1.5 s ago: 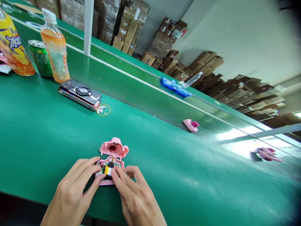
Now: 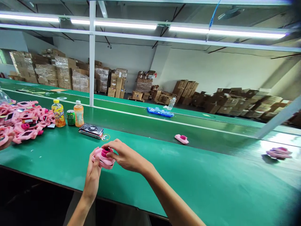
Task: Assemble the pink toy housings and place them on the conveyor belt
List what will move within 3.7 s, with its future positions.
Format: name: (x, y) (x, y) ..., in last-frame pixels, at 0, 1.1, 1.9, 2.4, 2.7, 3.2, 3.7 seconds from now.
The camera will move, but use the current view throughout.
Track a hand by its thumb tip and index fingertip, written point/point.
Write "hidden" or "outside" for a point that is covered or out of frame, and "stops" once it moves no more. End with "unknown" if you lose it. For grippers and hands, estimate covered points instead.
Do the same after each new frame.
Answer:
pink toy camera housing: (104, 158) (108, 157) (104, 153) (99, 155) (104, 154) (104, 152) (107, 146)
left hand: (96, 154)/(99, 148) (103, 151)/(103, 146) (113, 157)/(97, 142) (102, 151)/(96, 146) (101, 152)/(98, 144) (95, 145)/(94, 138) (96, 142)/(99, 138)
right hand: (105, 153)/(100, 151) (103, 144)/(109, 149) (106, 145)/(106, 144) (107, 148)/(110, 150) (107, 142)/(117, 150) (102, 151)/(106, 144) (103, 147)/(107, 141)

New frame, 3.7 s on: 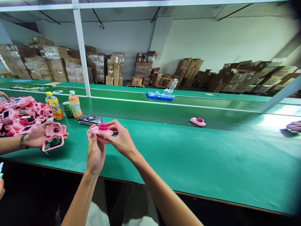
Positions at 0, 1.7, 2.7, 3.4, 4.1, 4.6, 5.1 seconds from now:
pink toy camera housing: (102, 132) (148, 115) stops
pink toy camera housing: (54, 137) (72, 142) (122, 148) (118, 147) (114, 153) (115, 148) (115, 148)
left hand: (92, 130)/(95, 126) (66, 141)/(65, 141) (106, 156)/(109, 151) (106, 144)/(111, 142) (109, 145)/(113, 152) (106, 143)/(113, 145) (107, 146)/(114, 145)
right hand: (99, 134)/(104, 128) (145, 115)/(150, 114) (108, 156)/(104, 154) (109, 144)/(106, 141) (111, 144)/(109, 148) (116, 149)/(110, 149) (108, 145)/(107, 144)

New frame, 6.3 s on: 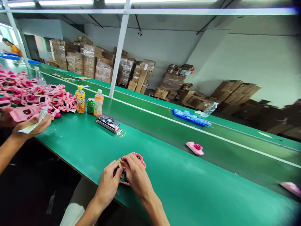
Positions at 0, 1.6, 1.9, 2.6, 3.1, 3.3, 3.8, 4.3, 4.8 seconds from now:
pink toy camera housing: (131, 169) (130, 177) (132, 177) (130, 173) (131, 174) (131, 174) (130, 172) (129, 176) (119, 162)
left hand: (124, 165)/(128, 170) (122, 164)/(125, 163) (124, 181)/(134, 175) (125, 177)/(130, 168) (122, 172)/(125, 175) (122, 173)/(125, 175) (121, 187)/(129, 181) (121, 185)/(123, 169) (107, 154)/(112, 143)

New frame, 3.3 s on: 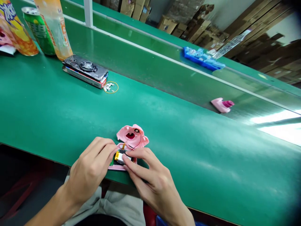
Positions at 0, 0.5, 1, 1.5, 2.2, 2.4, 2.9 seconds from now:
pink toy camera housing: (127, 148) (126, 145) (124, 151) (99, 163) (110, 141) (119, 142) (119, 144)
left hand: (114, 149)/(119, 150) (113, 165)/(124, 155) (113, 162)/(114, 143) (57, 151)/(82, 111) (81, 140)/(97, 118) (101, 140)/(101, 122) (101, 139)/(106, 130)
right hand: (130, 164)/(117, 158) (131, 170)/(125, 157) (111, 129)/(135, 133) unknown

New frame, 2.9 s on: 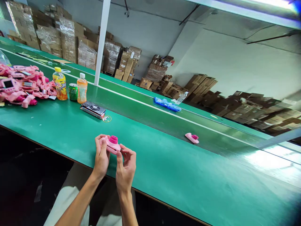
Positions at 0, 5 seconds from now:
left hand: (104, 138)/(105, 138) (21, 90)/(31, 94)

